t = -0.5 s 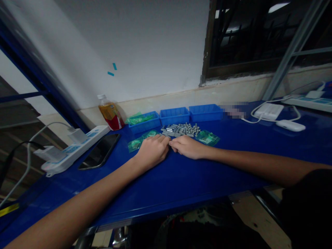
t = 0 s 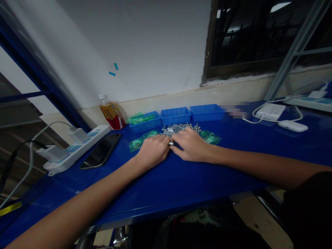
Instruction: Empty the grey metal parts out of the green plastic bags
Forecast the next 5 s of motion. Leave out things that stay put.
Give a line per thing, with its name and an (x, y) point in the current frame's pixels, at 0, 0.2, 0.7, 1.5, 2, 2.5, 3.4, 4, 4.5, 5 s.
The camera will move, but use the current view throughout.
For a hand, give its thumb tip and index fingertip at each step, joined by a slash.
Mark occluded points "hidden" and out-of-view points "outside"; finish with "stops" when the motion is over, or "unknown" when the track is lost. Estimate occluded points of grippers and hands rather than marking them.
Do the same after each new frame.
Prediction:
grey metal spacer: (171, 143) (171, 143) (172, 144) (171, 143) (171, 143) (171, 142) (171, 142) (172, 139) (171, 136) (189, 113)
right hand: (171, 148)/(175, 145) (171, 145)/(176, 145) (171, 146)/(176, 148) (170, 146)/(174, 145) (171, 145)/(175, 144) (172, 141)/(175, 145) (171, 144)/(173, 142) (173, 137)/(178, 141) (174, 138)/(173, 135) (191, 115)/(192, 114)

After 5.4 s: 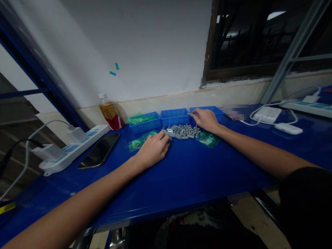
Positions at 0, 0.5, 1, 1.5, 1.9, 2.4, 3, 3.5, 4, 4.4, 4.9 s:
left hand: (169, 145)/(170, 141) (168, 144)/(168, 140) (168, 145)/(168, 137) (174, 150)/(177, 140) (172, 149)/(173, 134) (172, 148)/(170, 146) (169, 143)/(169, 142) (166, 135)/(169, 135) (166, 147)/(168, 141) (166, 151)/(171, 146) (167, 143)/(171, 142)
right hand: (192, 116)/(193, 115) (191, 115)/(192, 113) (183, 124)/(183, 125) (175, 146)/(173, 146) (174, 146)/(173, 144) (174, 148)/(173, 145) (175, 144)/(174, 141) (173, 138)/(173, 139) (174, 140)/(171, 140) (174, 141)/(170, 144) (174, 143)/(171, 139)

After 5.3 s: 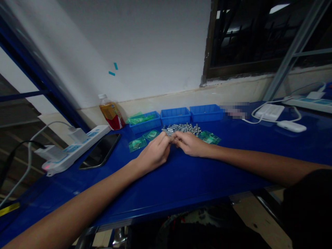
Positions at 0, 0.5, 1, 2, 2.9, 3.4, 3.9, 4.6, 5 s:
left hand: (169, 145)/(172, 145) (166, 141)/(171, 139) (167, 142)/(169, 141) (164, 144)/(167, 146) (168, 147)/(172, 152) (167, 145)/(170, 149) (165, 142)/(166, 147) (166, 140)/(166, 134) (166, 146)/(166, 137)
right hand: (175, 142)/(173, 143) (172, 143)/(170, 139) (174, 142)/(173, 141) (174, 143)/(172, 140) (173, 143)/(176, 149) (172, 139)/(176, 146) (174, 140)/(174, 141) (176, 131)/(179, 141) (175, 134)/(180, 143)

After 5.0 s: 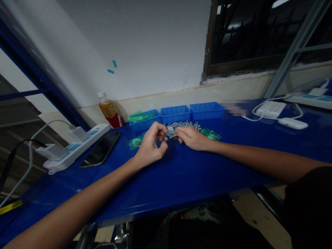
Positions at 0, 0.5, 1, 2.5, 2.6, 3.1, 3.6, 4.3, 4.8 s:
left hand: (166, 143)/(166, 135) (167, 144)/(162, 140) (168, 145)/(164, 141) (173, 145)/(169, 145) (173, 145)/(169, 145) (173, 143)/(170, 144) (172, 143)/(170, 139) (169, 139)/(165, 143) (170, 140)/(169, 138)
right hand: (175, 132)/(180, 141) (174, 134)/(179, 143) (174, 135)/(179, 144) (173, 138)/(178, 146) (173, 137)/(178, 145) (176, 142)/(171, 140) (174, 137)/(175, 140) (173, 140)/(173, 139) (174, 137)/(174, 138)

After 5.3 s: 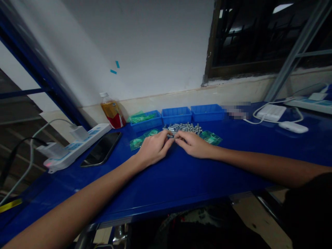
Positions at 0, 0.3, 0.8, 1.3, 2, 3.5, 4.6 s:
left hand: (173, 140)/(172, 137) (174, 144)/(175, 135) (172, 141)/(170, 141) (173, 143)/(170, 144) (172, 143)/(170, 143) (172, 141)/(170, 139) (171, 139)/(169, 140)
right hand: (176, 141)/(176, 143) (184, 134)/(187, 140) (175, 141)/(174, 139) (175, 142)/(177, 144) (175, 144)/(176, 141) (176, 140)/(177, 143) (176, 142)/(173, 135)

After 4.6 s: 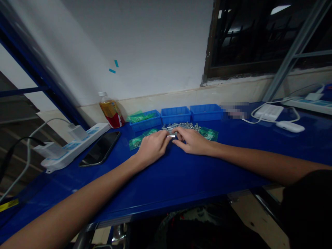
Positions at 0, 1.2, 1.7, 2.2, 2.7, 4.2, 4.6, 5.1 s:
grey metal spacer: (171, 137) (172, 137) (172, 137) (172, 138) (172, 139) (172, 137) (174, 138) (182, 134)
right hand: (174, 141)/(172, 135) (175, 138)/(175, 139) (174, 140)/(173, 137) (174, 143)/(175, 141) (174, 145)/(175, 140) (174, 141)/(174, 138) (175, 142)/(177, 142) (178, 135)/(180, 135)

